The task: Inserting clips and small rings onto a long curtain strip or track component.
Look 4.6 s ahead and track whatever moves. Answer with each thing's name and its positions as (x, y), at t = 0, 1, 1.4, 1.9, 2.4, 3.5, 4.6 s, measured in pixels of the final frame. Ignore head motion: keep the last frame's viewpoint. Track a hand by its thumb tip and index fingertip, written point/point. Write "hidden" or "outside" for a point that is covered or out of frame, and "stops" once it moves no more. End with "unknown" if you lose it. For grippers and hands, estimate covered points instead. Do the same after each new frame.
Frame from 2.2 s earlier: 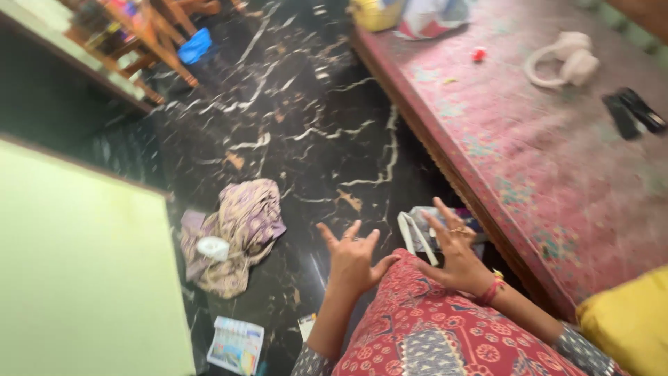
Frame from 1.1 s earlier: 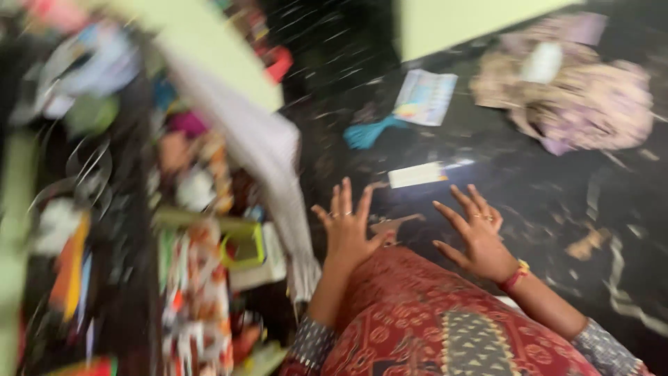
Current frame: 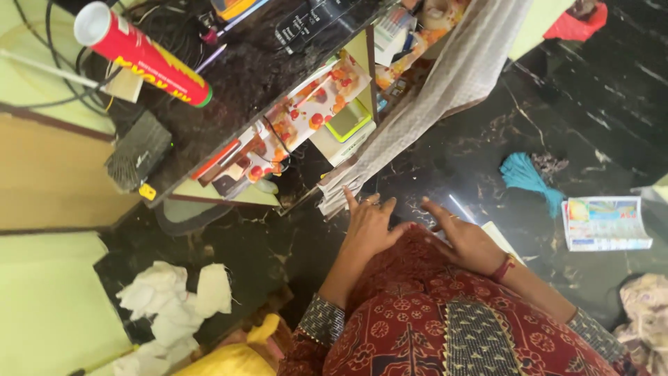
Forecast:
yellow smiley clip: (147, 191) (147, 191) (147, 191) (147, 191) (147, 191) (147, 191) (132, 206)
left hand: (413, 224)/(392, 198) (440, 233)/(407, 216) (449, 244)/(416, 219) (447, 243)/(412, 226) (445, 251)/(410, 242) (383, 255)/(355, 252) (143, 208)/(138, 207)
right hand: (431, 241)/(430, 196) (468, 259)/(449, 230) (468, 260)/(447, 232) (465, 264)/(445, 236) (459, 262)/(443, 246) (431, 269)/(415, 265) (332, 251)/(321, 242)

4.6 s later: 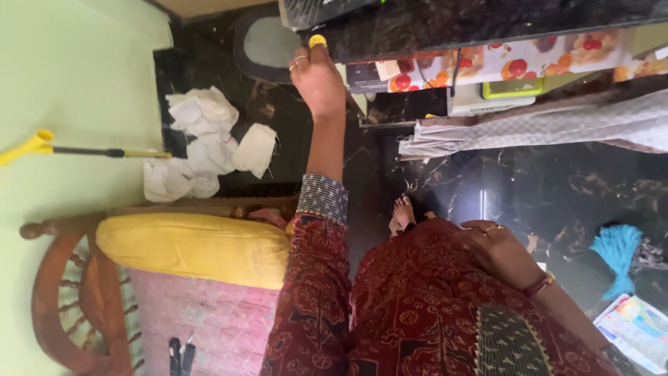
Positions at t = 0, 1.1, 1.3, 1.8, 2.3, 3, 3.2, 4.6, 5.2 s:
yellow smiley clip: (317, 43) (418, 184) (387, 168) (372, 152) (388, 149) (389, 139) (383, 131) (281, 3) outside
yellow smiley clip: hidden (432, 96) (433, 87) (381, 86) (373, 87) (363, 88) (354, 92) outside outside
left hand: (323, 54)/(320, 48) (422, 183)/(418, 185) (385, 166)/(387, 170) (367, 149)/(371, 152) (385, 150)/(382, 154) (387, 142)/(387, 148) (385, 134)/(380, 136) (290, 14)/(286, 7) outside
right hand: (467, 249)/(460, 231) (433, 91)/(431, 88) (433, 86)/(433, 79) (380, 95)/(375, 85) (388, 85)/(380, 77) (361, 85)/(360, 85) (354, 86)/(350, 82) outside outside

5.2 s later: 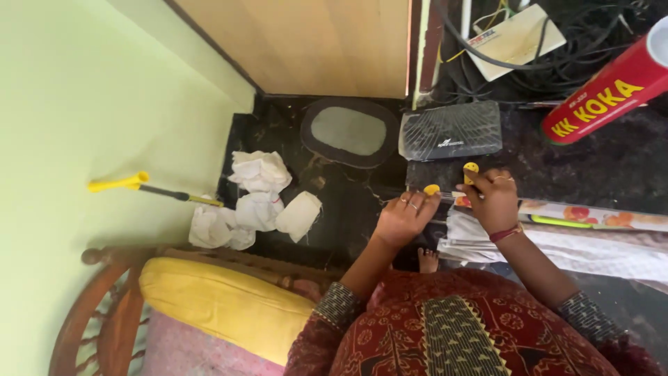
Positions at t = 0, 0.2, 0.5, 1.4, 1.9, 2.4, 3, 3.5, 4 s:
yellow smiley clip: (431, 190) (435, 179) (434, 186) (442, 178) (440, 173) (438, 178) (438, 180) (433, 176) (428, 173)
yellow smiley clip: (471, 172) (470, 175) (470, 182) (464, 181) (461, 177) (464, 179) (467, 186) (451, 179) (449, 177)
left hand: (427, 204)/(437, 193) (421, 186)/(434, 172) (431, 185)/(440, 174) (437, 194)/(442, 182) (440, 193)/(442, 178) (432, 193)/(436, 177) (429, 190)/(434, 178) (431, 194)/(431, 184) (427, 188)/(426, 184)
right hand: (462, 188)/(468, 172) (468, 187)/(465, 173) (471, 196)/(465, 183) (461, 200)/(458, 186) (460, 196)/(456, 186) (468, 189)/(468, 182) (473, 199)/(471, 191) (456, 192)/(456, 174) (454, 191)/(447, 181)

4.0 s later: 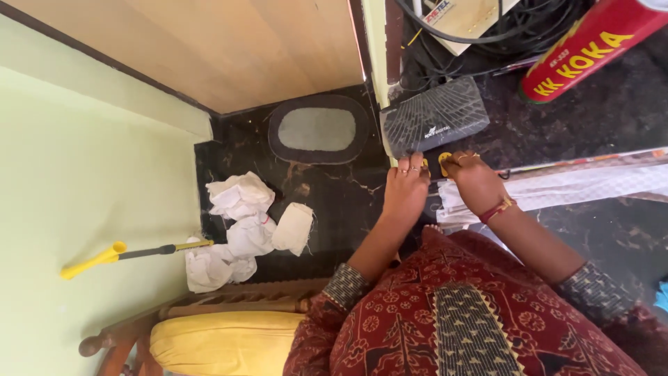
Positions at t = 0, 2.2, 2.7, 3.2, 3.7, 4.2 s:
grey checked curtain: (579, 185) (590, 203) outside outside (649, 134) (624, 104)
yellow smiley clip: (424, 164) hidden hidden (419, 115) stops
yellow smiley clip: (446, 162) hidden hidden (453, 107) (453, 107) hidden
left hand: (425, 178)/(423, 174) (561, 221)/(560, 215) (571, 224)/(585, 199) (481, 193)/(491, 171) (439, 142)/(446, 134) (440, 122)/(435, 117)
right hand: (455, 175)/(445, 166) (512, 186)/(511, 189) (566, 213)/(565, 214) (525, 186)/(515, 184) (545, 111)/(523, 133) (490, 117)/(493, 97)

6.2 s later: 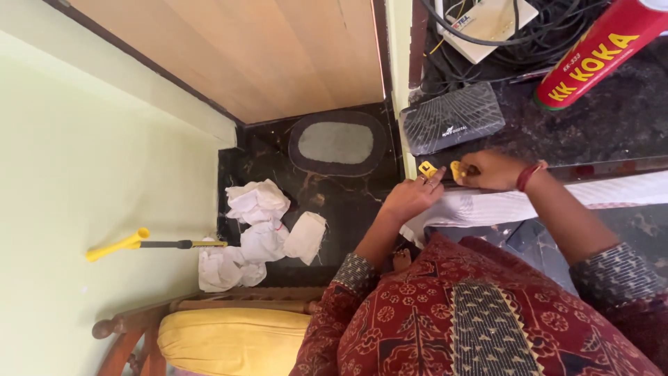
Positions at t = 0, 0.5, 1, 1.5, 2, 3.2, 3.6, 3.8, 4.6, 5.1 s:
grey checked curtain: (584, 193) (589, 194) (582, 184) (566, 180) (566, 184) (566, 185) (628, 186) (642, 188) (640, 180) outside
yellow smiley clip: (427, 169) (427, 169) (427, 169) hidden hidden hidden (358, 189) (401, 193) (642, 211) hidden
yellow smiley clip: (457, 170) (441, 162) (440, 151) stops
left hand: (430, 193)/(433, 187) (432, 191)/(437, 184) (426, 184)/(434, 175) (438, 161)/(435, 150) (433, 174)/(426, 160) (391, 168)/(384, 169) (365, 172)/(357, 178) (373, 174)/(362, 182) (641, 214)/(651, 212) (614, 183)/(642, 157)
right hand: (464, 182)/(462, 175) (445, 171)/(446, 162) (455, 173)/(455, 149) (456, 155)/(456, 144) (454, 168)/(457, 148) (452, 179)/(451, 168) (498, 202)/(498, 192) (613, 201)/(617, 194) outside outside

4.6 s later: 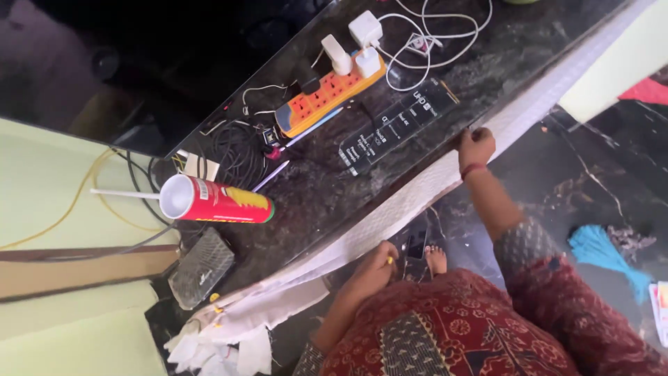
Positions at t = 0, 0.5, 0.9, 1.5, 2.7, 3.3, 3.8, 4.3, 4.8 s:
grey checked curtain: (423, 190) (422, 194) (425, 189) (429, 191) (425, 195) (429, 191) (406, 227) (365, 201) (365, 201)
yellow smiley clip: (390, 260) hidden hidden hidden hidden hidden (325, 314) (357, 352) hidden
left hand: (392, 262)/(397, 256) (376, 235)/(379, 204) (369, 235)/(371, 207) (372, 228)/(375, 206) (378, 227)/(378, 204) (377, 236)/(376, 217) (329, 314)/(328, 300) (352, 338)/(359, 346) (390, 299)/(393, 304)
right hand: (464, 128)/(473, 130) (465, 137)/(467, 127) (475, 127)/(484, 120) (477, 129)/(481, 129) (470, 127)/(472, 126) (475, 137)/(473, 140) (448, 223)/(447, 215) (445, 312)/(444, 297) outside/(566, 366)

